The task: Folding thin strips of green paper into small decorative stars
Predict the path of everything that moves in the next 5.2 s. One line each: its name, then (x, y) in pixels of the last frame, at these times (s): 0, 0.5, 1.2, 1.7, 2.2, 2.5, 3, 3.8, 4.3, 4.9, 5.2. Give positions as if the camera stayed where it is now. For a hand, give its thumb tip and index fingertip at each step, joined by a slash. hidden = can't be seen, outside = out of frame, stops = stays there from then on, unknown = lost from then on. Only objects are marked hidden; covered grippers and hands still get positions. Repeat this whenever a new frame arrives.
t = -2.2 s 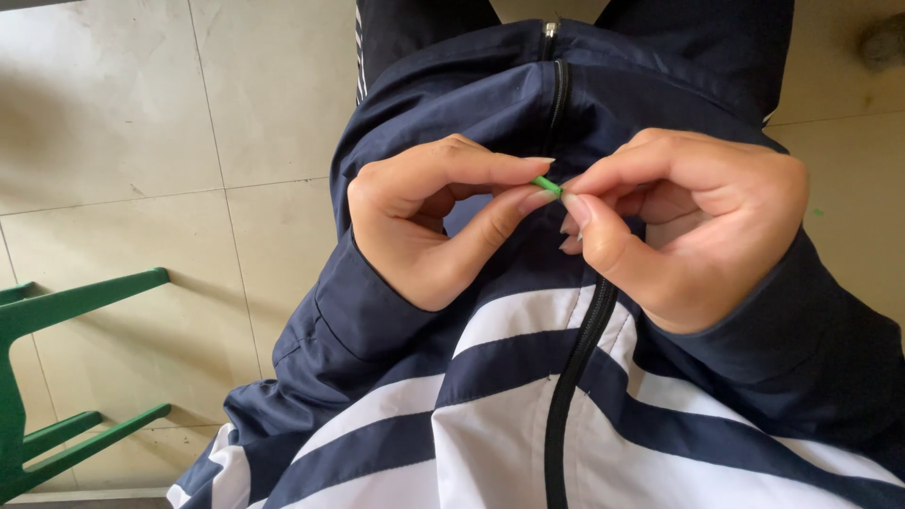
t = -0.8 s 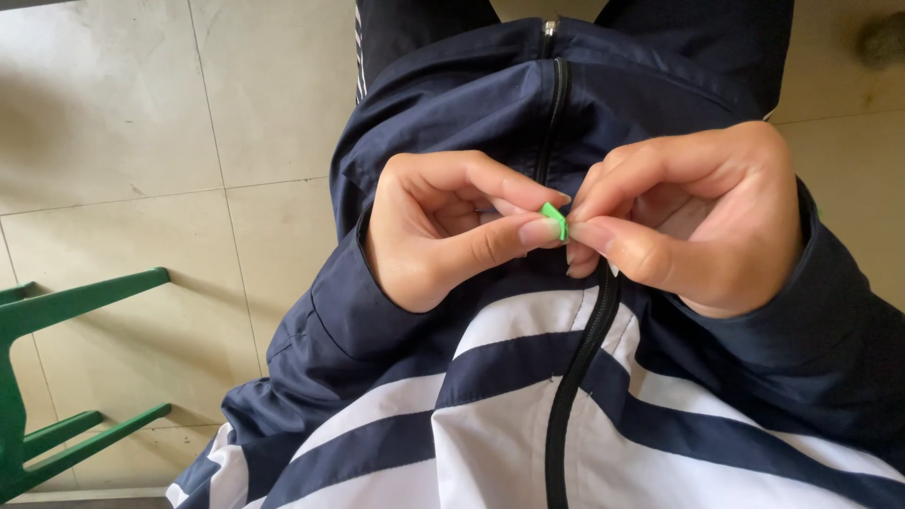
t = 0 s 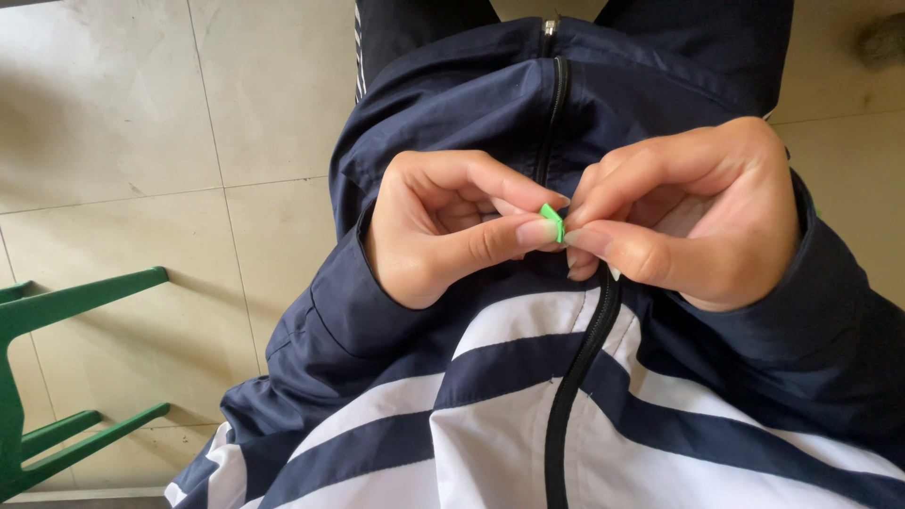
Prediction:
small folded green paper star: (554, 222) (554, 220) (558, 210) (557, 211) (561, 215) (563, 234) (529, 164) (547, 185) (571, 224) (568, 231) (569, 236)
left hand: (545, 230)/(553, 207) (547, 228)/(552, 206) (549, 220)/(546, 202) (552, 218)/(546, 201) (556, 222)/(549, 205) (558, 236)/(556, 218) (525, 180)/(515, 163) (533, 195)/(513, 149) (553, 221)/(570, 198) (550, 222)/(583, 176) (551, 230)/(591, 176)
right hand: (573, 235)/(575, 236) (572, 228)/(573, 232) (582, 209)/(578, 223) (585, 204)/(576, 215) (587, 216)/(585, 227) (582, 226)/(592, 245) (573, 211)/(552, 172) (550, 225)/(556, 168) (568, 251)/(601, 222) (589, 242)/(609, 231) (583, 253)/(597, 242)

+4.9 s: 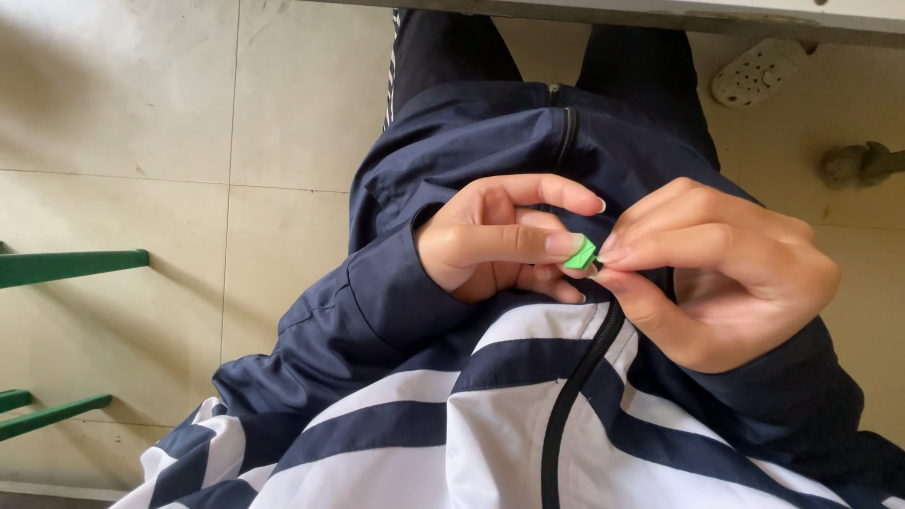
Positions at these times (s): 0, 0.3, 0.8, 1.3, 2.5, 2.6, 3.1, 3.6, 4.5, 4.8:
small folded green paper star: (580, 253) (580, 257) (578, 255) (562, 254) (568, 232) (570, 234) (563, 248) (562, 263) (598, 243) (598, 248)
left hand: (565, 243)/(596, 213) (566, 250)/(602, 214) (565, 250)/(602, 212) (549, 250)/(578, 216) (557, 230)/(574, 190) (559, 227)/(577, 188) (557, 237)/(573, 211) (554, 251)/(570, 222) (579, 256)/(602, 225) (581, 265)/(601, 235)
right hand: (599, 262)/(616, 255) (593, 269)/(606, 262) (596, 260)/(612, 253) (594, 272)/(587, 271) (600, 253)/(598, 240) (600, 252)/(594, 236) (606, 277)/(579, 275) (598, 283)/(575, 285) (607, 260)/(610, 260) (603, 270)/(611, 266)

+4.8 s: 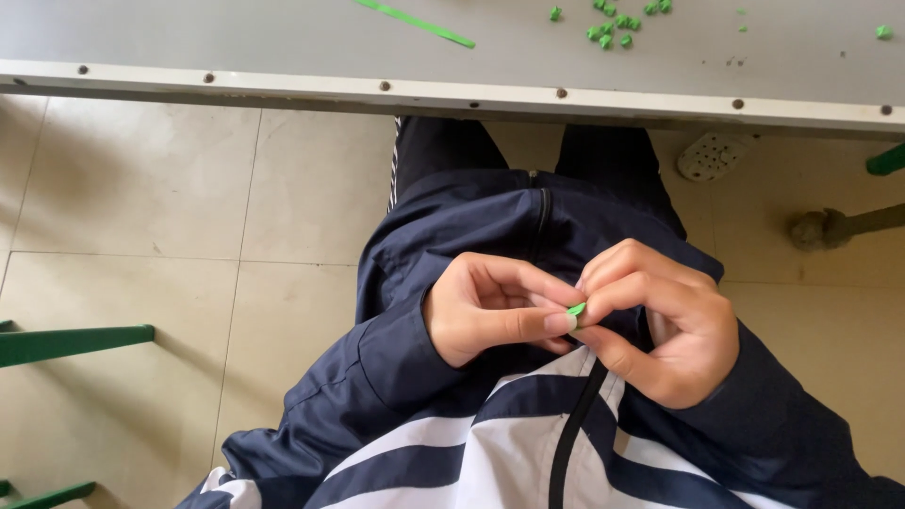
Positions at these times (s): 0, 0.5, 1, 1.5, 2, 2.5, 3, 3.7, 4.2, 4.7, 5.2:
small folded green paper star: (577, 310) (566, 311) (567, 302) (582, 306) (585, 306) (584, 315) (586, 316) (588, 316) (587, 313) (588, 313) (595, 315)
left hand: (564, 325)/(579, 299) (556, 323)/(558, 303) (553, 301)/(560, 296) (567, 311)/(566, 299) (570, 309)/(566, 296) (570, 314)/(566, 304) (573, 314)/(567, 304) (575, 312)/(569, 302) (574, 313)/(568, 299) (577, 311)/(573, 301) (585, 316)/(579, 302)
right hand: (581, 328)/(589, 324) (588, 315)/(588, 318) (584, 304)/(596, 291) (598, 306)/(600, 303) (605, 311)/(600, 310) (608, 320)/(596, 317) (604, 317)/(595, 313) (609, 311)/(598, 317) (603, 312)/(597, 315) (598, 310)/(604, 310) (600, 306)/(612, 309)

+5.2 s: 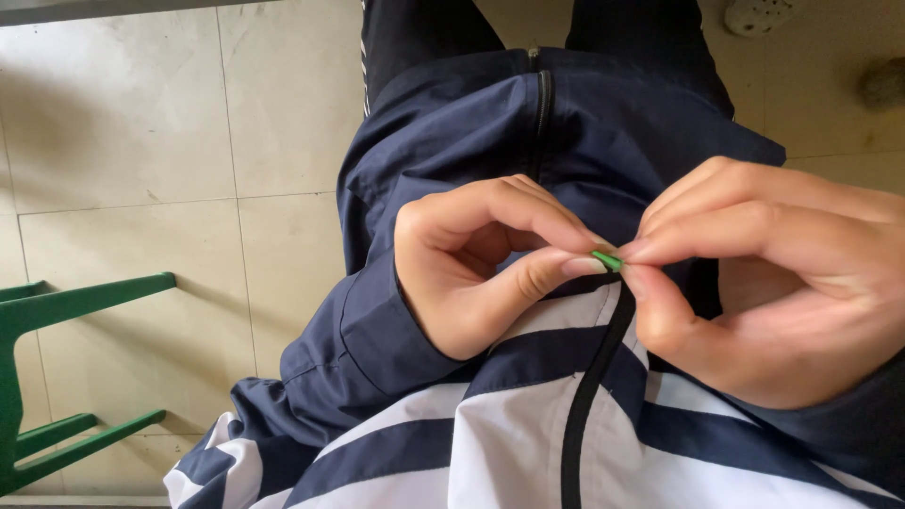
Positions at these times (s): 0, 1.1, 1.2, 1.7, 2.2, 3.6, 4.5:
small folded green paper star: (608, 262) (593, 231) (591, 230) (601, 235) (588, 219) (555, 195) (570, 228)
left hand: (594, 266)/(584, 248) (579, 242)/(571, 224) (576, 242)/(569, 225) (588, 246)/(576, 228) (573, 235)/(565, 213) (538, 193)/(536, 159) (546, 235)/(545, 227)
right hand: (615, 243)/(632, 249) (620, 221)/(615, 231) (614, 230)/(608, 236) (621, 233)/(626, 250) (608, 210)/(614, 223) (555, 210)/(556, 175) (568, 249)/(570, 209)

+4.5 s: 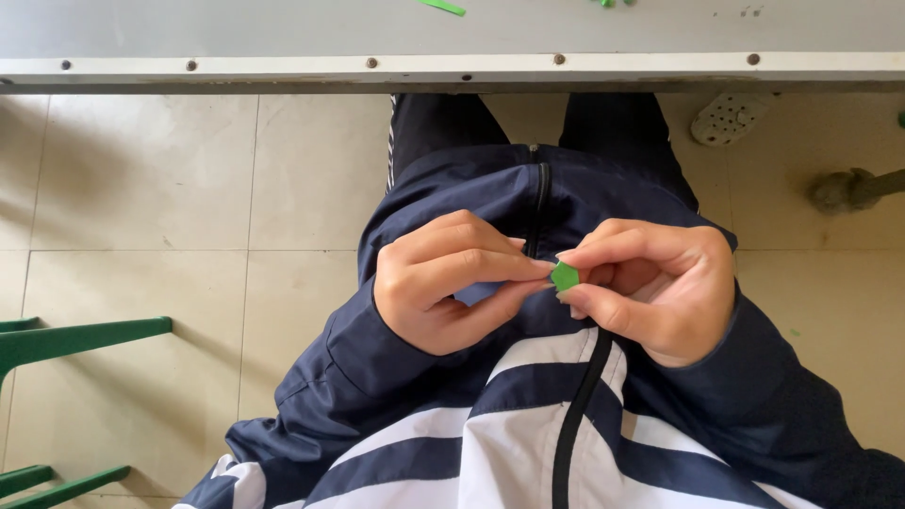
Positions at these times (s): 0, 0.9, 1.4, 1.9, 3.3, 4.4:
small folded green paper star: (564, 276) (566, 287) (566, 289) (575, 297) (572, 295) (579, 284)
left hand: (546, 278)/(546, 270) (544, 283)/(542, 279) (551, 288)/(546, 281) (564, 300)/(554, 288) (553, 292)/(555, 288) (572, 298)/(559, 274)
right hand: (562, 296)/(564, 263) (561, 309)/(571, 281) (562, 308)/(574, 279) (565, 311)/(578, 288) (562, 298)/(572, 282) (569, 303)/(585, 274)

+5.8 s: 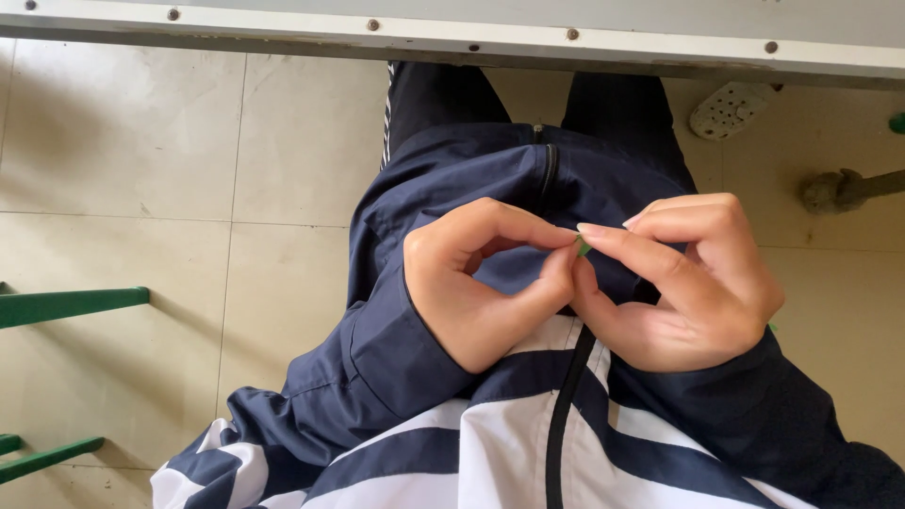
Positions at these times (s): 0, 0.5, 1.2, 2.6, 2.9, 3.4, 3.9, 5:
small folded green paper star: (583, 246) (607, 271) (594, 298) (581, 306) (579, 306) (592, 304) (590, 303) (595, 319)
left hand: (571, 253)/(568, 244) (562, 262)/(573, 250) (577, 294)/(581, 295) (564, 298)/(564, 303) (563, 298)/(559, 303) (578, 314)/(570, 301) (572, 309)/(574, 301) (571, 312)/(568, 308)
right hand: (587, 231)/(587, 224) (582, 284)/(619, 256) (586, 319)/(599, 281) (571, 327)/(579, 293) (566, 324)/(574, 291) (581, 339)/(598, 288) (570, 336)/(596, 293) (584, 333)/(585, 303)

